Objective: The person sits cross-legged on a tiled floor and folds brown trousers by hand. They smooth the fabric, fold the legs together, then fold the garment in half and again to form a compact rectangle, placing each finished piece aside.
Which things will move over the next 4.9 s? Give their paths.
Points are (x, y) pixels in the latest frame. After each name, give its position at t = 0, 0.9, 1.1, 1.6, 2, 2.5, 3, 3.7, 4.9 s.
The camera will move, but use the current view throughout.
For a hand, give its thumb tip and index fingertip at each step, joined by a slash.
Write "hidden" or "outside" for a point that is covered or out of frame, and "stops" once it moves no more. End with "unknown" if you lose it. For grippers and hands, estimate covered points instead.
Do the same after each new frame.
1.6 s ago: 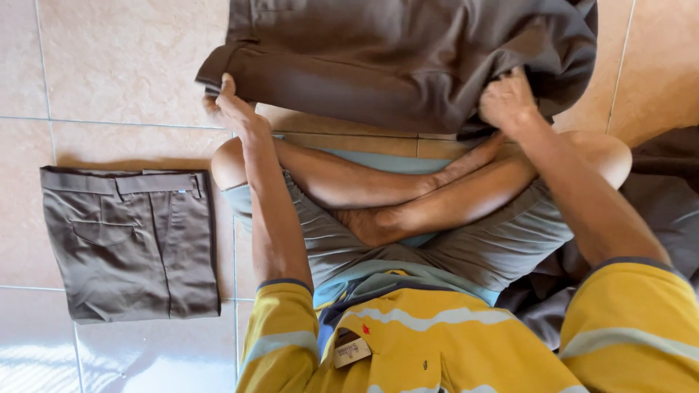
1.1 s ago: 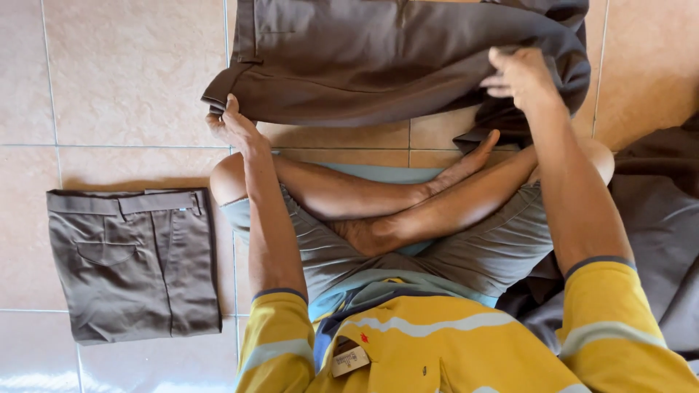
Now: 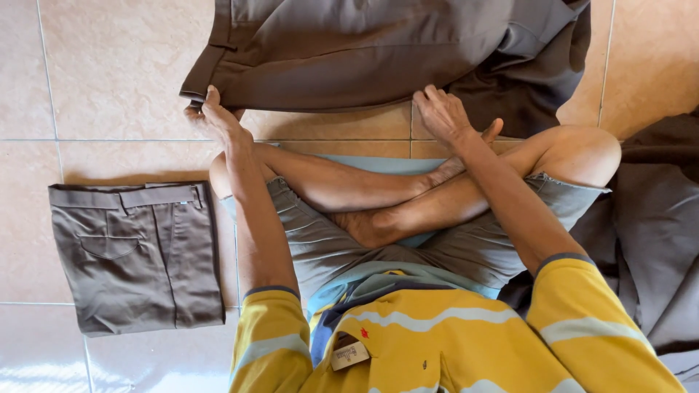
left hand: (210, 90)/(191, 100) (210, 92)/(202, 98) (212, 92)/(203, 98) (213, 93)/(204, 99) (210, 94)/(204, 103) (209, 93)/(199, 105) (211, 96)/(200, 107) (210, 95)/(199, 109) (208, 97)/(199, 113)
right hand: (418, 108)/(423, 103) (309, 98)/(296, 87) (320, 96)/(322, 94) (319, 94)/(310, 83) (463, 64)/(459, 40) (463, 80)/(458, 54) (468, 85)/(453, 68) (466, 89)/(456, 83) (453, 104)/(447, 93)

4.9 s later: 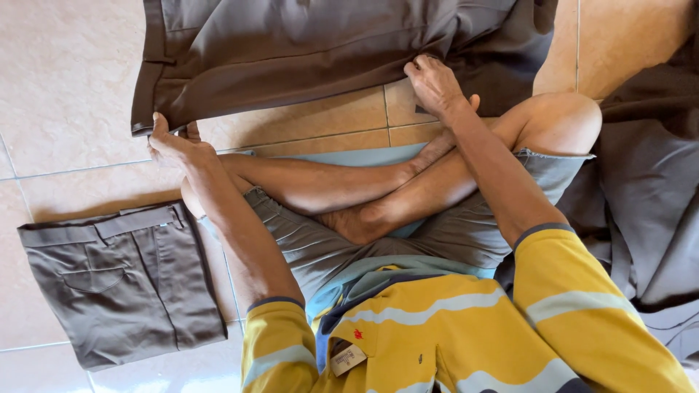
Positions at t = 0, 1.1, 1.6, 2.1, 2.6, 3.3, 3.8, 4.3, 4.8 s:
brown trousers: (344, 52) (291, 36) (285, 53) (314, 77) (322, 79) (319, 82) (316, 82) (315, 83) (304, 53)
left hand: (160, 114)/(155, 131) (171, 53)/(162, 15) (151, 75)/(148, 39) (199, 116)/(201, 113) (204, 116)/(204, 113) (196, 118)/(197, 117) (196, 119)/(196, 118) (192, 117)/(195, 114) (171, 62)/(177, 55)
right hand: (423, 83)/(415, 73) (433, 18)/outside (437, 27)/outside (453, 40)/outside (394, 105)/(403, 92) (448, 73)/(457, 50) (421, 88)/(404, 81) (415, 96)/(413, 86) outside

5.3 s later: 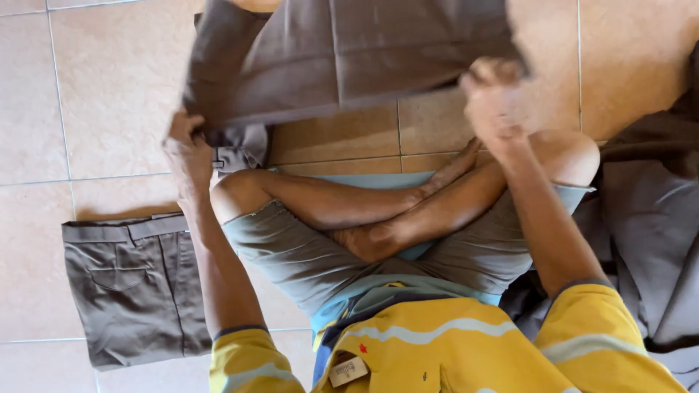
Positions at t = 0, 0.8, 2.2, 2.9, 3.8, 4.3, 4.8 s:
brown trousers: (344, 60) (321, 85) (326, 89) (326, 88) (349, 86) (358, 88) (319, 90)
left hand: (192, 137)/(197, 118) (298, 144)/(285, 116) (340, 140)/(305, 101) (336, 144)/(309, 103) (337, 133)/(324, 111) (319, 123)/(309, 110) (321, 120)/(313, 113)
right hand: (482, 109)/(479, 91) (447, 94)/(460, 92) (383, 116)/(394, 81) (466, 76)/(472, 77) (515, 65)/(534, 55) (496, 85)/(504, 72) (410, 76)/(412, 67)

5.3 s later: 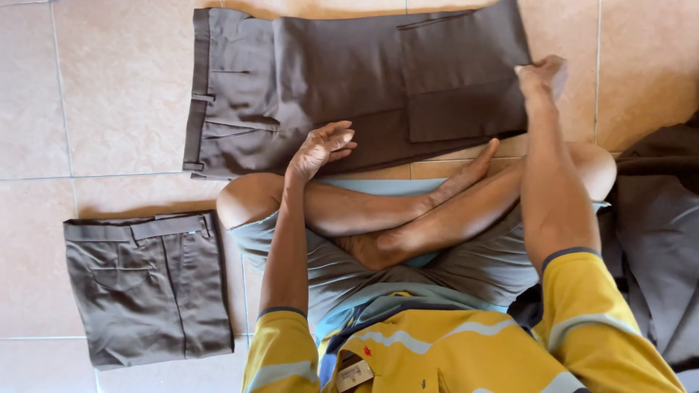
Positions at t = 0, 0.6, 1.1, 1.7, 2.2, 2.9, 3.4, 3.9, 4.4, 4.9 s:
brown trousers: (355, 90) (367, 98) (363, 93) (352, 91) (349, 93) (385, 91) (318, 91) (353, 76) (352, 70) (341, 71)
left hand: (347, 135)/(349, 123) (345, 138)/(339, 128) (345, 135)/(340, 127) (381, 119)/(372, 117) (371, 120)/(366, 119) (416, 125)/(408, 114) (372, 139)/(386, 135) (382, 144)/(377, 142) (299, 100)/(288, 107) (286, 109)/(250, 118)
right hand: (514, 71)/(527, 68) (430, 113)/(440, 105) (416, 107)/(417, 100) (504, 81)/(522, 83) (499, 81)/(516, 86) (552, 15)/(573, 26) (357, 64)/(367, 60) (436, 82)/(448, 81) (439, 85)/(445, 90) (406, 92)/(410, 73)

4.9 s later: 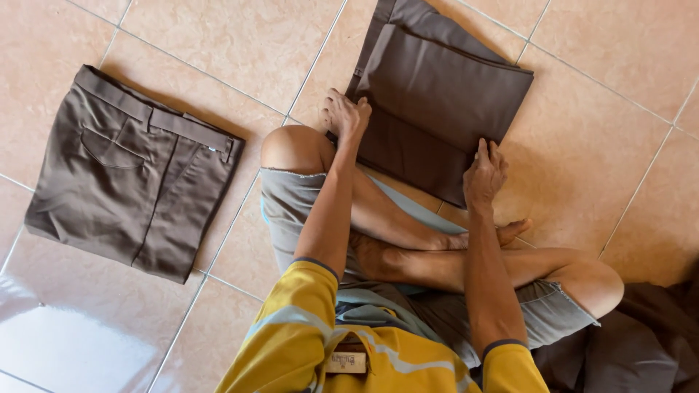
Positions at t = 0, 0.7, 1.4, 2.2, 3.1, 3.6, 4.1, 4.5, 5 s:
brown trousers: (435, 100) (438, 102) (441, 107) (463, 102) (473, 128) (471, 119) (473, 122) (458, 121) (438, 99)
left hand: (364, 102)/(327, 90) (428, 49)/(416, 39) (421, 198)/(428, 176) (367, 113)/(358, 101) (408, 178)/(400, 181) (380, 75)/(368, 82) (404, 109)/(376, 100) (393, 135)/(376, 105) (416, 128)/(406, 85)
right hand: (479, 151)/(490, 138) (495, 112)/(488, 99) (461, 166)/(462, 174) (489, 171)/(494, 180) (483, 182)/(509, 161) (426, 218)/(417, 206) (427, 221)/(417, 206) (420, 216)/(415, 214) (484, 149)/(500, 157)

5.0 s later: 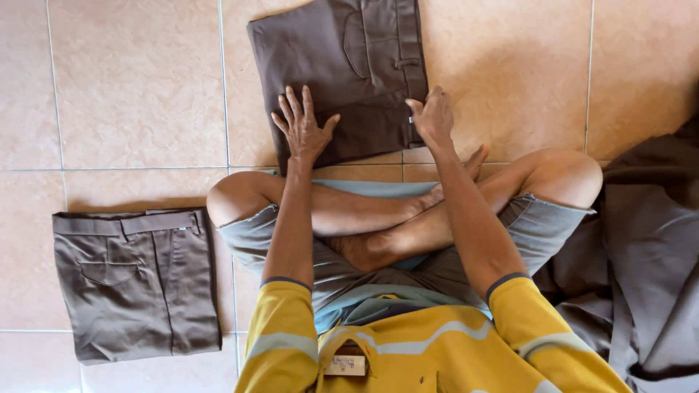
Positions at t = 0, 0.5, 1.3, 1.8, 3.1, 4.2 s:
brown trousers: (341, 79) (338, 83) (345, 85) (347, 88) (354, 89) (262, 100)
left hand: (334, 116)/(301, 85) (341, 117)/(305, 89) (341, 123)/(306, 90) (330, 113)/(293, 84) (297, 109)/(265, 104) (192, 155)/(175, 165)
right hand: (413, 98)/(433, 96) (371, 106)/(391, 72) (408, 109)/(435, 100) (390, 108)/(411, 81) (412, 92)/(441, 85) (333, 41)/(340, 37)

